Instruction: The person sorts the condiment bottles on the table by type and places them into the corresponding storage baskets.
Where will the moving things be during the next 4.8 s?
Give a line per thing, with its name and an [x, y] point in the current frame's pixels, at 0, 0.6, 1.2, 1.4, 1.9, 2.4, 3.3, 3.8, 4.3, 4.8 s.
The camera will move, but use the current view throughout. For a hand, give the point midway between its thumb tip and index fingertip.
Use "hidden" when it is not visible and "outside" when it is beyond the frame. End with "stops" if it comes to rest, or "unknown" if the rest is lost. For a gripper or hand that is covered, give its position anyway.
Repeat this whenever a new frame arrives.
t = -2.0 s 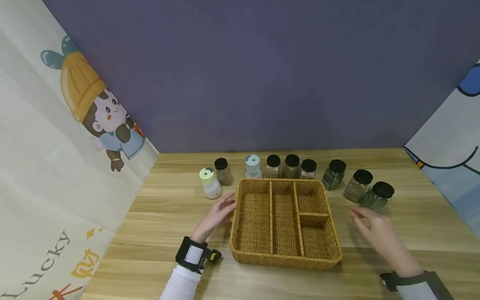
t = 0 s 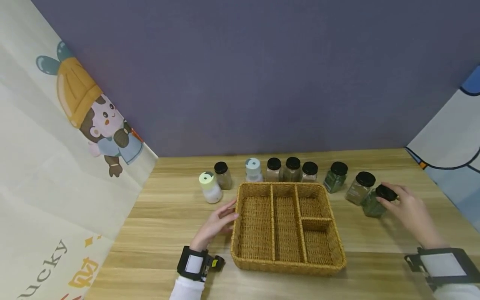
green herb jar with black lid: [379, 201] [379, 201] [381, 197] [373, 193] [349, 183] [325, 183] [313, 188] [312, 191] [311, 193] [310, 195]
right hand: [384, 191] [387, 189] [387, 186] [380, 182] [354, 172] [327, 173] [312, 177] [311, 181] [310, 186] [309, 187]

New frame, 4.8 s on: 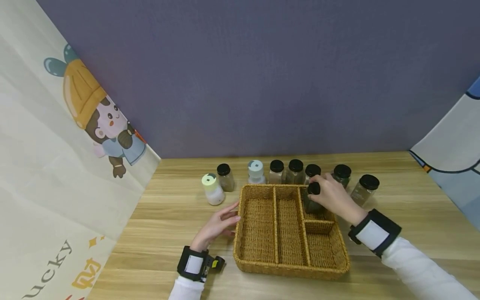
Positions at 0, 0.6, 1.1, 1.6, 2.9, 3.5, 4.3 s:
right hand: [312, 190] [313, 190] [313, 189] [329, 179] [366, 180] stops

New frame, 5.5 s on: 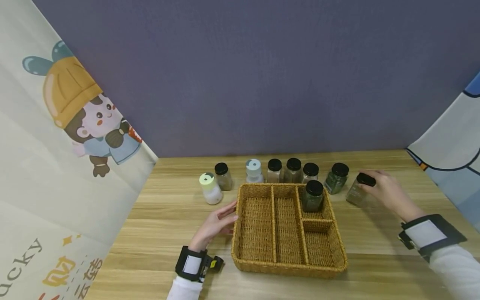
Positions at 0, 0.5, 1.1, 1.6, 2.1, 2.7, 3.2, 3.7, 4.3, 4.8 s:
brown spice jar with black lid: [360, 189] [362, 187] [362, 181] [357, 174] [343, 171] [324, 166] [307, 168] [294, 173] [288, 181] [287, 184]
right hand: [365, 179] [367, 176] [366, 169] [359, 163] [344, 158] [325, 153] [306, 156] [292, 164] [286, 173] [284, 177]

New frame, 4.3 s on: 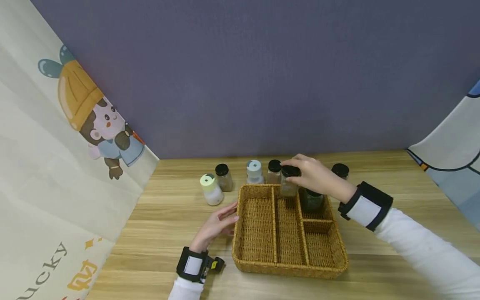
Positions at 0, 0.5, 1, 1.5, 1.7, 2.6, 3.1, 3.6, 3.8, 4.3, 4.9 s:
brown spice jar with black lid: [289, 182] [288, 185] [288, 189] [287, 193] [287, 195] stops
right hand: [287, 173] [285, 178] [285, 183] [284, 189] [285, 191] [283, 195] [283, 194] [284, 193] [286, 189] [305, 172] [325, 163]

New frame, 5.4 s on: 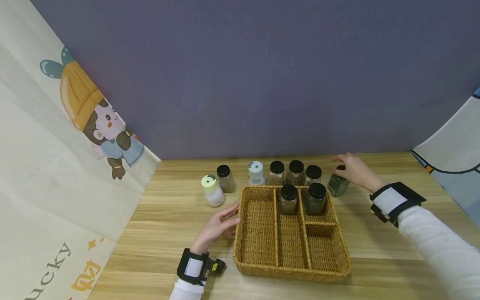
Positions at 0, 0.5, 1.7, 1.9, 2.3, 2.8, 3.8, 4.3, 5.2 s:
labeled green herb jar with black lid: [339, 182] [339, 181] [339, 181] [339, 181] [339, 179] [339, 178] [345, 183] [347, 189] [341, 199]
right hand: [337, 166] [338, 171] [339, 172] [340, 171] [341, 170] [341, 169] [345, 174] [346, 181] [340, 195]

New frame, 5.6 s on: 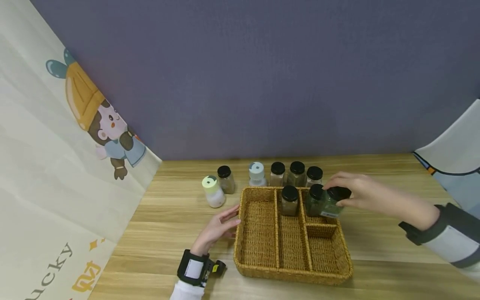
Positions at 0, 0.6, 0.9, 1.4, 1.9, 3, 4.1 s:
labeled green herb jar with black lid: [335, 203] [329, 208] [327, 210] [324, 213] stops
right hand: [334, 199] [329, 205] [328, 208] [324, 212] [322, 215] stops

